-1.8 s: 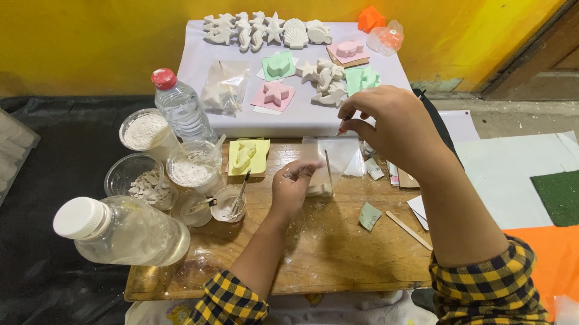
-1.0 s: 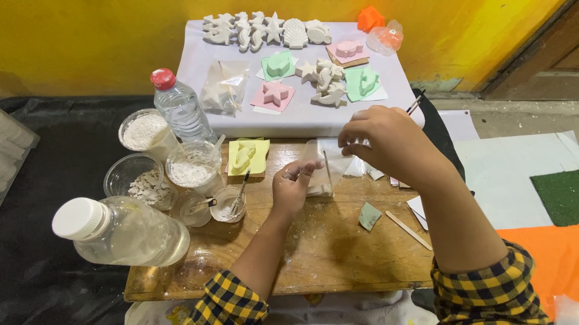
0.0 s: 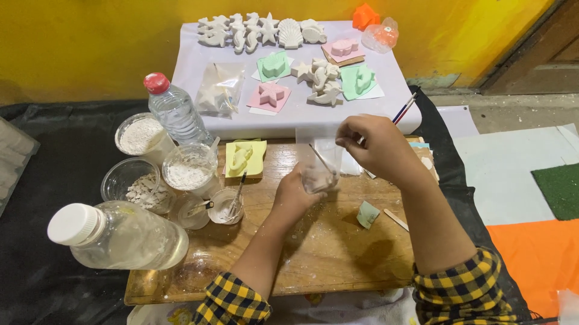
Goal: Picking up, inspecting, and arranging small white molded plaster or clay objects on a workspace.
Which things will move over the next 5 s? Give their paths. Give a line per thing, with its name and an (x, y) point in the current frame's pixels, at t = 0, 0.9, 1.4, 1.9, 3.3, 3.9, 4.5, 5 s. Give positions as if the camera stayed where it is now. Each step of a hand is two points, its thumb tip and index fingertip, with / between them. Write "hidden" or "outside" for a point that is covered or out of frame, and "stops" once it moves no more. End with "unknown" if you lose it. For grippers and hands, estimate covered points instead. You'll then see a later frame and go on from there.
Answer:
clear plastic bag with plaster figure, brush and paint: (318, 161) (321, 150) (311, 144) (315, 144) (298, 144) (292, 145) (318, 160) (316, 159)
left hand: (326, 196)/(315, 173) (320, 186)/(316, 171) (321, 185)/(313, 167) (326, 187)/(314, 165) (325, 182)/(312, 166) (318, 173)/(304, 159) (332, 192)/(324, 168) (329, 189)/(324, 166)
right hand: (343, 142)/(339, 139) (320, 164)/(325, 162) (317, 164)/(324, 164) (326, 161)/(326, 164) (324, 175)/(326, 161) (319, 179)/(319, 170) (333, 166)/(338, 136) (325, 177)/(325, 156)

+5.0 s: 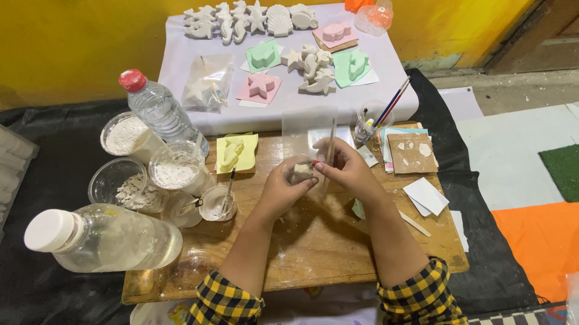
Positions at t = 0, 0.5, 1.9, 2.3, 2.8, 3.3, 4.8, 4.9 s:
clear plastic bag with plaster figure, brush and paint: (307, 152) (297, 149) (280, 142) (277, 141) (278, 142) (273, 142) (286, 153) (286, 153)
left hand: (321, 182)/(315, 159) (307, 164)/(304, 156) (302, 160)/(298, 148) (302, 162)/(291, 149) (307, 162)/(293, 150) (301, 160)/(287, 150) (295, 153)/(300, 157) (292, 152)/(302, 156)
right hand: (317, 170)/(316, 149) (316, 164)/(318, 165) (311, 167)/(315, 157) (315, 160)/(317, 155) (314, 167)/(315, 159) (314, 171)/(314, 161) (314, 166)/(315, 164) (317, 161)/(319, 160)

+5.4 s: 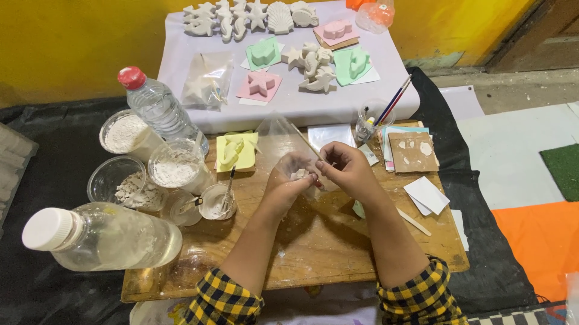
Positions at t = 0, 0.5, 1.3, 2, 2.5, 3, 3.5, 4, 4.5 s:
clear plastic bag with plaster figure, brush and paint: (292, 155) (300, 161) (302, 171) (305, 159) (301, 163) (298, 168) (301, 171) (311, 179) (310, 177)
left hand: (319, 176)/(310, 161) (319, 175)/(312, 164) (293, 152)/(311, 155) (319, 184)/(310, 167) (293, 153)/(303, 158) (281, 152)/(297, 159) (280, 154)/(267, 137) (307, 163)/(300, 156) (286, 152)/(289, 159)
right hand: (317, 165)/(320, 163) (321, 156)/(322, 152) (317, 161)/(318, 159) (315, 161)/(317, 159) (320, 161)/(330, 135) (320, 162)/(317, 155) (321, 158)/(318, 148) (327, 146)/(330, 152) (327, 148)/(328, 145)

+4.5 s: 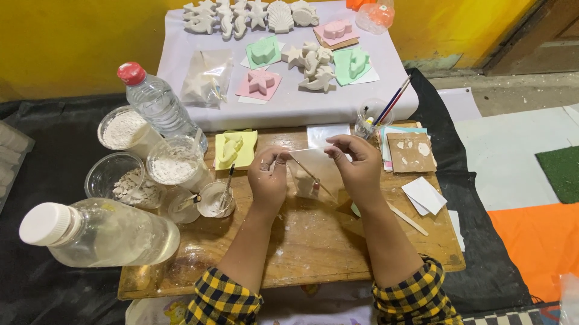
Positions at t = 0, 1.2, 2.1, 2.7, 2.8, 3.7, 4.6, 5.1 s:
clear plastic bag with plaster figure, brush and paint: (309, 175) (302, 173) (274, 103) (207, 70) (207, 71) (203, 73) (196, 74) (194, 78)
left hand: (286, 150)/(289, 157) (286, 150)/(297, 160) (254, 154)/(278, 156) (266, 152)/(285, 151) (266, 154)/(284, 153) (213, 223)/(226, 221) (294, 167)/(301, 164) (287, 156)/(289, 158)
right hand: (327, 147)/(328, 144) (305, 159)/(307, 158) (282, 81)/(289, 77) (208, 56)/(219, 58) (212, 57)/(224, 57) (212, 56)/(238, 51) (198, 70)/(223, 55) (306, 29)/(308, 37)

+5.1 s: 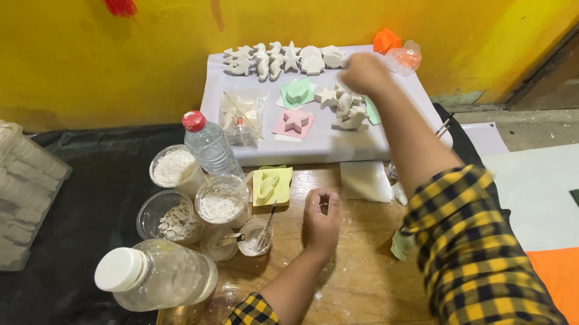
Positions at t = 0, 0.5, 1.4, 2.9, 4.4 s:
green silicone mold with white backing card: (372, 111) (382, 107) (381, 106) (336, 182) (329, 185)
left hand: (334, 196)/(335, 197) (347, 205)/(348, 209) (353, 214)/(355, 209) (333, 203)/(331, 178) (297, 195)/(324, 177)
right hand: (349, 75)/(349, 81) (386, 103)/(398, 98) (378, 107)/(397, 95) (364, 193)/(352, 184) (344, 211)/(331, 200)

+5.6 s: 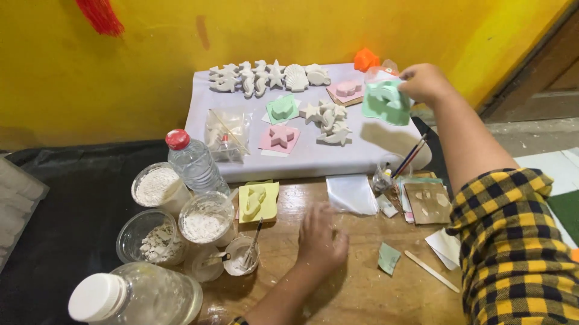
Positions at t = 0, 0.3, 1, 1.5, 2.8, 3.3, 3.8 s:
green silicone mold with white backing card: (387, 100) (381, 118) (371, 126) stops
pink silicone turtle mold: (347, 89) (347, 89) (347, 89) (347, 89) (394, 62) (331, 169) (322, 194)
brown cardboard square: (346, 101) (346, 101) (346, 101) (349, 98) (401, 77) (346, 186) (328, 184)
left hand: (342, 236)/(337, 212) (355, 237)/(348, 216) (354, 237)/(346, 223) (353, 239)/(342, 220) (353, 242)/(341, 219) (300, 219)/(301, 187) (309, 209)/(306, 185)
right hand: (403, 88)/(395, 84) (391, 108)/(387, 109) (379, 112)/(379, 117) (365, 96)/(367, 98) (424, 73)/(420, 74) (371, 174)/(369, 172) (345, 209)/(346, 203)

